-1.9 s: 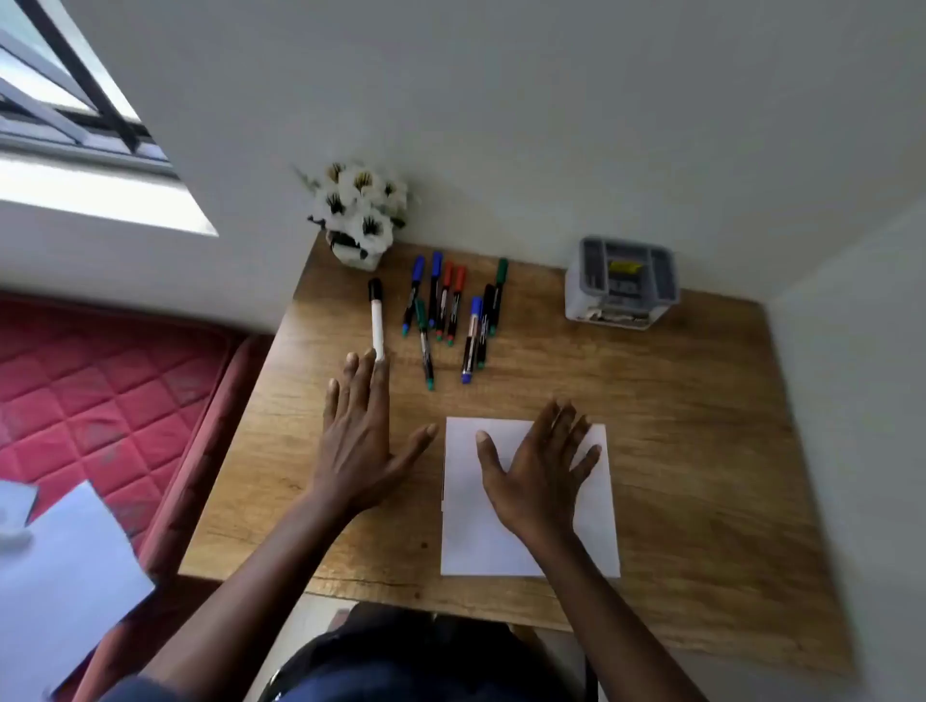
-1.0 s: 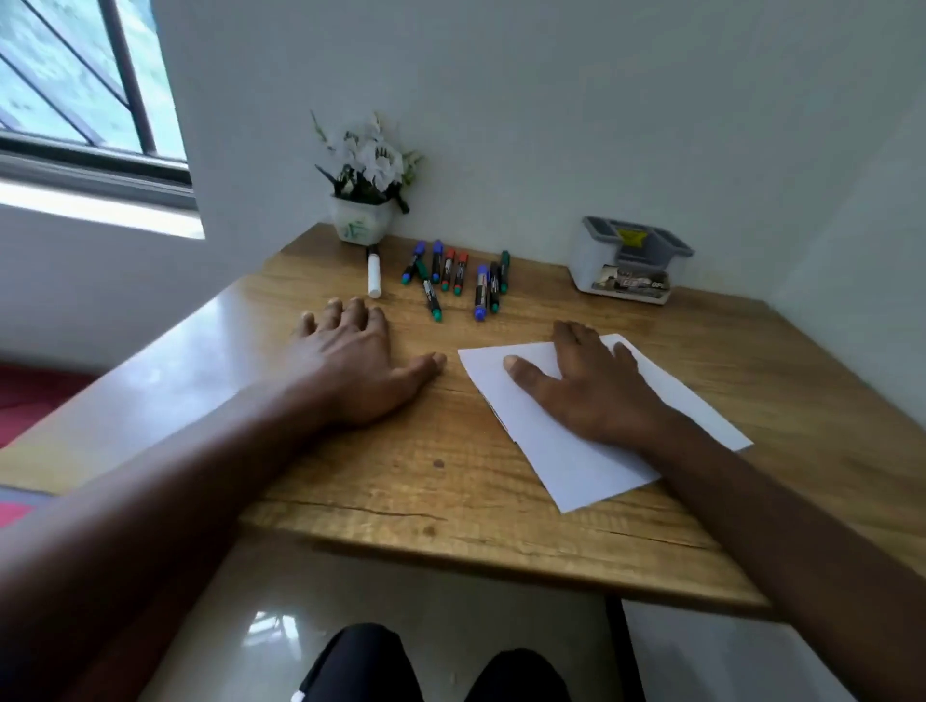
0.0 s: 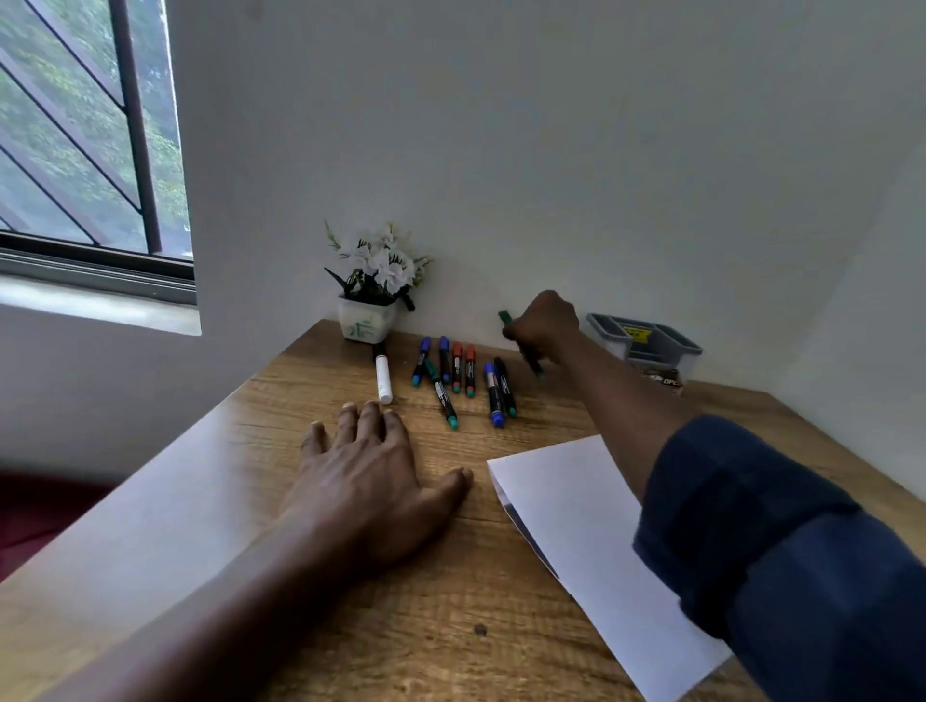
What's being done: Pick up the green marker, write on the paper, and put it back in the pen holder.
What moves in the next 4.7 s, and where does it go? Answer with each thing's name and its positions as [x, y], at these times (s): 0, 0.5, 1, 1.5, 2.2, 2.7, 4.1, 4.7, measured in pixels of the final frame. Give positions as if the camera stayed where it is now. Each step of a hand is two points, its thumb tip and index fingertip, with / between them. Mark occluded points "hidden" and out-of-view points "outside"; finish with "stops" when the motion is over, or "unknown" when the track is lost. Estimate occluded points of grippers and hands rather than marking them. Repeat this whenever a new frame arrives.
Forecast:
green marker: [522, 344] [499, 423] [507, 429] [547, 412] [520, 456] [564, 405] [557, 443] [564, 442]
green marker cap: [506, 320] [468, 417] [475, 425] [464, 417] [431, 438] stops
left hand: [472, 465]/[396, 398] [483, 453]/[460, 376] [491, 433]/[500, 413] [462, 424]/[464, 398] [486, 453]/[406, 401] [480, 470]/[411, 407] [469, 471]/[414, 416] [468, 468]/[415, 416]
right hand: [502, 336]/[523, 330] [497, 433]/[484, 418] [511, 435]/[487, 412] [561, 408]/[534, 407] [515, 461]/[494, 426] [560, 434]/[510, 406] [491, 464]/[503, 480] [495, 460]/[511, 479]

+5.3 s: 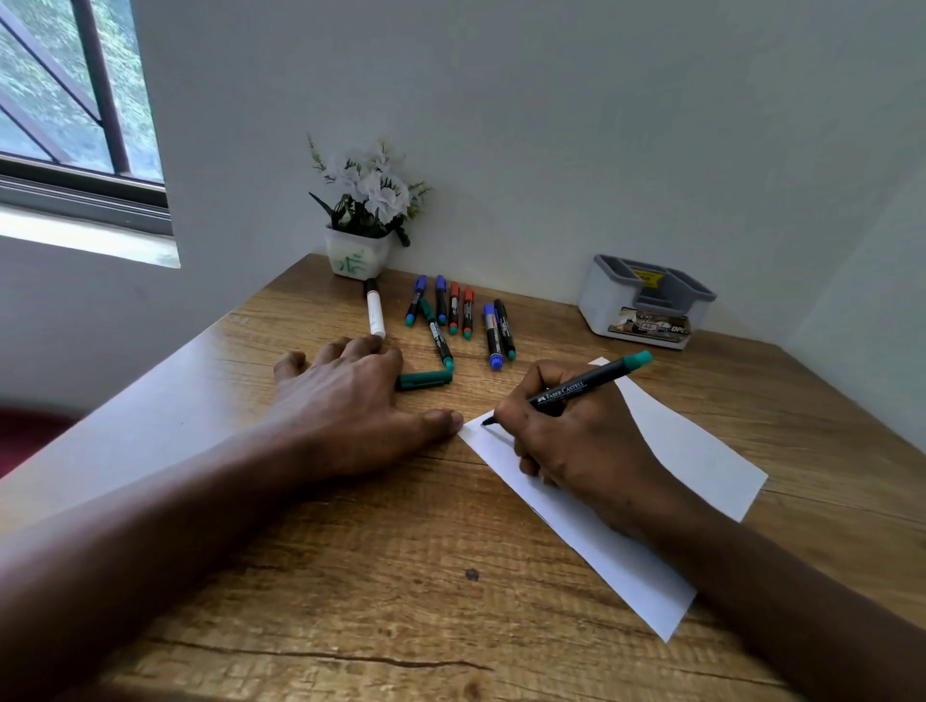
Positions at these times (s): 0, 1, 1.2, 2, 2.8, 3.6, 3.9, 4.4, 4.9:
green marker: [570, 386] [573, 384] [572, 385] [582, 381] [625, 364] [608, 371] [596, 373] [599, 372] [637, 315]
green marker cap: [424, 379] [424, 379] [424, 379] [424, 379] [444, 370] [490, 364] [498, 378] [509, 381] [625, 266]
left hand: [464, 412]/[408, 356] [463, 411]/[409, 356] [463, 411]/[409, 356] [462, 410]/[409, 353] [434, 373]/[447, 353] [470, 365]/[497, 351] [486, 387]/[502, 361] [499, 387]/[507, 378] [468, 381]/[393, 320]
right hand: [492, 403]/[509, 419] [497, 398]/[513, 415] [500, 397]/[511, 413] [506, 393]/[517, 407] [567, 336]/[526, 344] [571, 351]/[528, 352] [540, 357]/[528, 371] [534, 349]/[523, 373] [645, 283]/[612, 273]

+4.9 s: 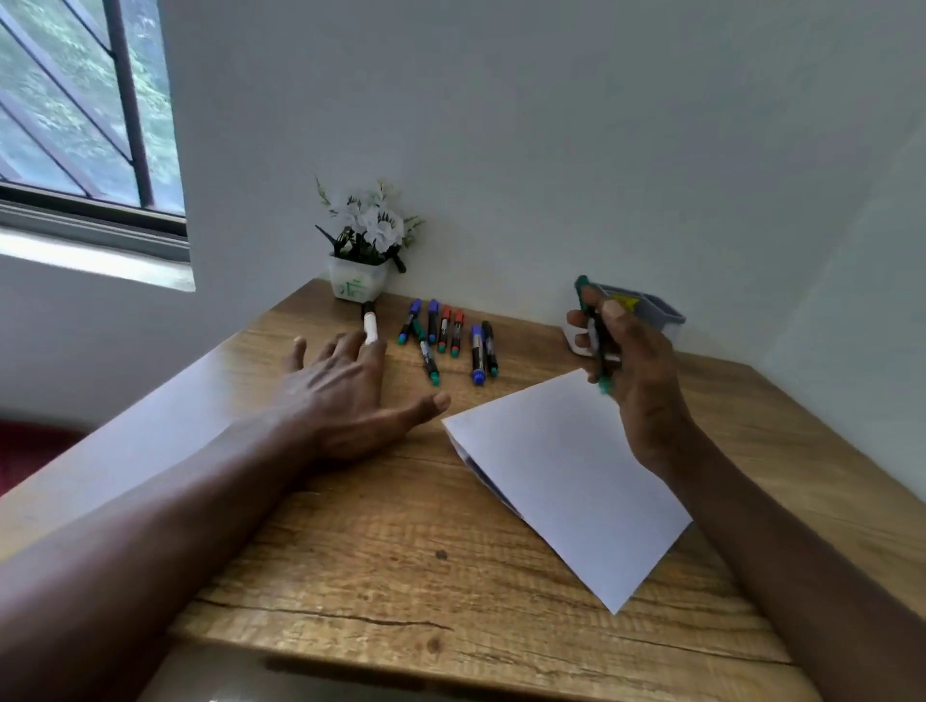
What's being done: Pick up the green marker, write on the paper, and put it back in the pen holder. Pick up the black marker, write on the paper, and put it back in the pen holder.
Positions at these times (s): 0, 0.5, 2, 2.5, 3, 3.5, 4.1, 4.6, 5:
green marker: [595, 333] [650, 230] [584, 276] stops
black marker: [489, 349] [489, 349] [496, 342] [502, 343] [492, 382] [550, 373] [562, 391] stops
green marker cap: [584, 291] [676, 196] [583, 272] stops
black marker cap: [486, 330] [486, 330] [488, 326] [471, 340] [456, 381] [467, 357] [423, 389] [412, 392] [412, 392]
left hand: [448, 390]/[386, 338] [445, 400]/[399, 349] [444, 403]/[398, 348] [443, 382]/[408, 297] [461, 386]/[475, 362] [445, 361]/[464, 335] [418, 388]/[418, 376] [456, 388]/[390, 330] [453, 415]/[384, 350]
right hand: [601, 306]/[576, 297] [661, 223]/[687, 183] [486, 337]/[497, 321] [497, 358]/[488, 331] [489, 392]/[464, 372] [511, 358]/[507, 391] [538, 370]/[505, 358] [497, 382]/[503, 383] [488, 392]/[475, 397]

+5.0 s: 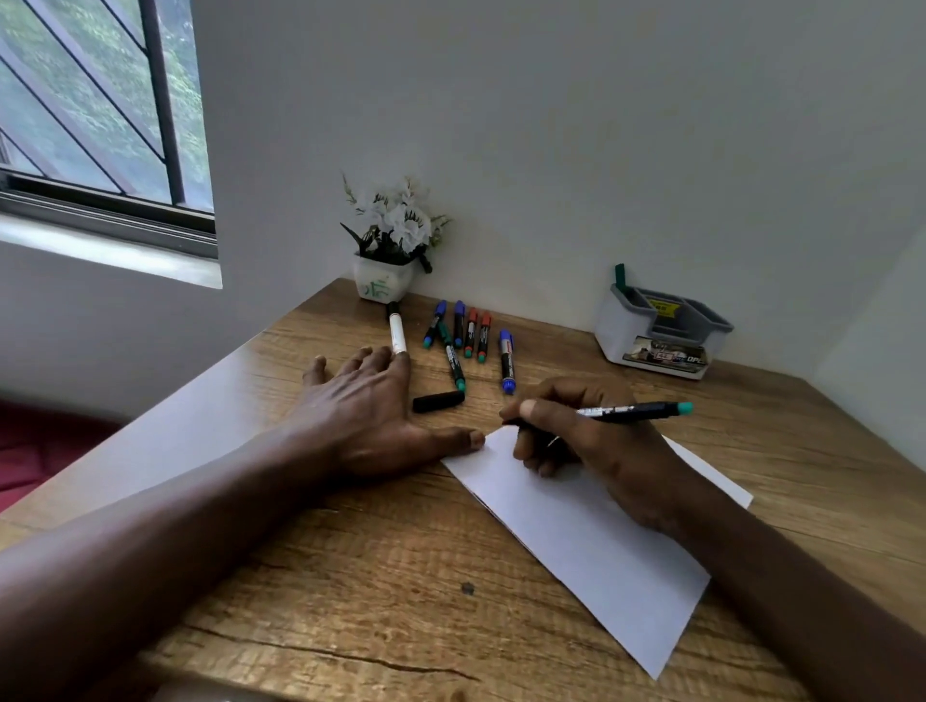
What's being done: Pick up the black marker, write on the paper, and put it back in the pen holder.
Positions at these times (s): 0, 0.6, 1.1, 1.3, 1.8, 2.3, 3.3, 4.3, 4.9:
black marker: [605, 414] [570, 401] [572, 399] [575, 396] [580, 398] [580, 399] [591, 396] [599, 397] [591, 397]
black marker cap: [437, 401] [437, 401] [437, 401] [437, 401] [437, 401] [437, 401] [437, 401] [456, 403] [474, 390]
left hand: [481, 429]/[409, 354] [480, 432]/[413, 357] [479, 432]/[411, 359] [477, 432]/[411, 359] [479, 433]/[412, 361] [477, 433]/[411, 360] [477, 432]/[413, 363] [448, 406]/[469, 368] [460, 400]/[484, 381]
right hand: [520, 406]/[505, 410] [496, 432]/[510, 438] [498, 429]/[510, 439] [501, 428]/[516, 437] [501, 426]/[516, 435] [505, 422]/[517, 432] [514, 416]/[526, 427] [551, 375]/[516, 375] [538, 384]/[522, 381]

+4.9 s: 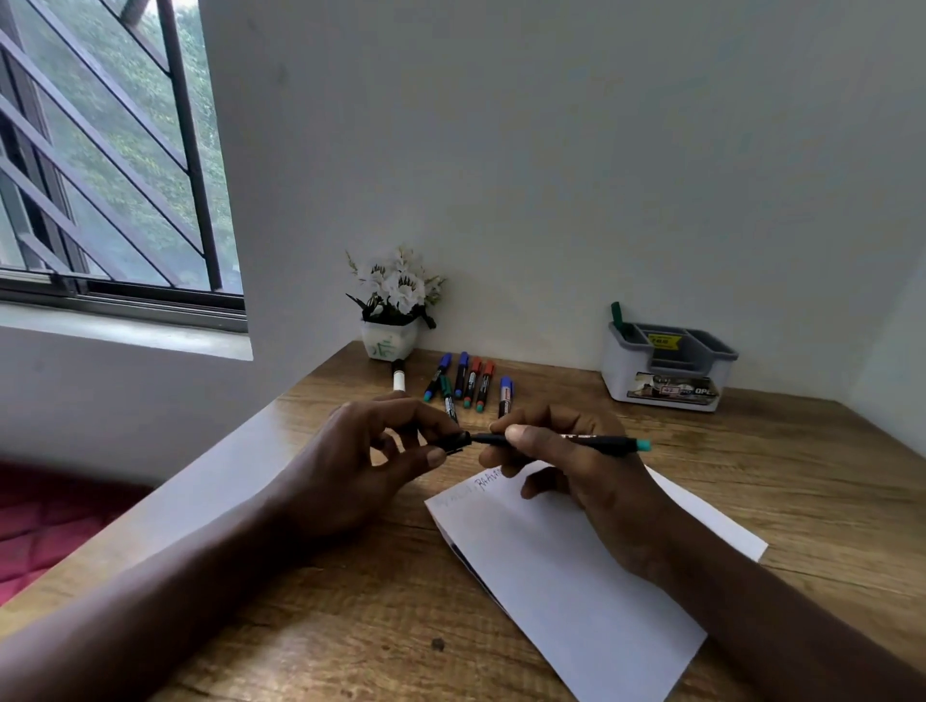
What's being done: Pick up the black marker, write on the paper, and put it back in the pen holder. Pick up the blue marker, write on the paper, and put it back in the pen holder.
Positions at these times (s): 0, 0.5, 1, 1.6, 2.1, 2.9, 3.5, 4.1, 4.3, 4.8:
black marker: [564, 441] [541, 448] [569, 416] [671, 304] [638, 283] [625, 315] stops
thick blue marker: [505, 398] [505, 398] [505, 398] [505, 398] [505, 398] [505, 398] [522, 387] [477, 451] [487, 447] [495, 439]
black marker cap: [451, 441] [463, 472] [486, 421] [674, 272] [644, 258] [625, 309] stops
blue marker cap: [506, 382] [506, 382] [506, 382] [506, 382] [506, 382] [506, 382] [503, 357] [448, 446] [458, 441] [456, 434]
left hand: [440, 453]/[460, 432] [456, 480]/[472, 466] [475, 455]/[473, 409] [452, 470]/[447, 427] [443, 451]/[450, 428] [439, 433]/[450, 439] [458, 477]/[449, 422] [464, 461]/[479, 418] [469, 457]/[482, 428] [464, 447]/[473, 416]
right hand: [510, 432]/[496, 430] [477, 457]/[487, 463] [522, 403]/[509, 403] [662, 297]/[653, 281] [634, 299]/[642, 246] [521, 367]/[520, 360] [503, 374]/[528, 353] [485, 458]/[471, 429] [485, 457]/[479, 435] [492, 453]/[495, 437]

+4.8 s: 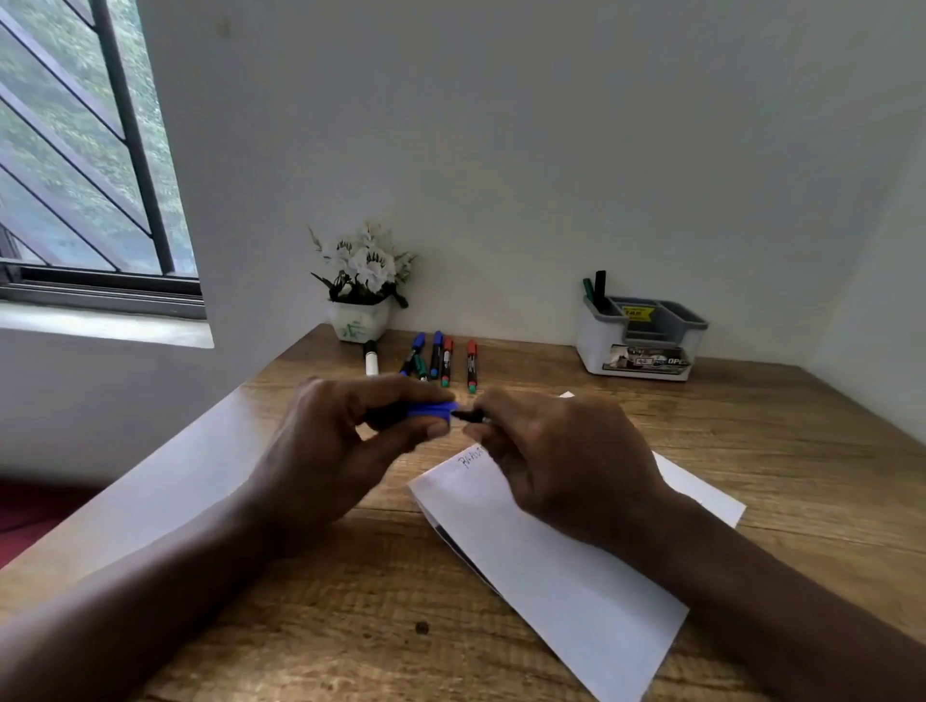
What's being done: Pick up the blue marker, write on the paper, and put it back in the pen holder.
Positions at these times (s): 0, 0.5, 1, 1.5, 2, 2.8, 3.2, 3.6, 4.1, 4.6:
thick blue marker: [473, 415] [545, 370] [583, 404] [556, 423] [541, 431] [546, 416] [543, 419] [541, 419] [550, 415] [554, 415]
blue marker cap: [433, 412] [420, 419] [447, 424] [435, 431] stops
left hand: [442, 425]/[450, 393] [435, 425]/[427, 409] [463, 422]/[440, 419] [461, 447]/[408, 372] [457, 456]/[414, 382] [453, 460]/[418, 396] stops
right hand: [471, 430]/[473, 414] [539, 376]/[511, 324] [523, 377]/[514, 404] [505, 401]/[484, 417] [489, 453]/[490, 447] [497, 438]/[510, 451] [492, 441]/[511, 452] [492, 440]/[503, 449] [497, 434]/[513, 445] [501, 432]/[513, 440]

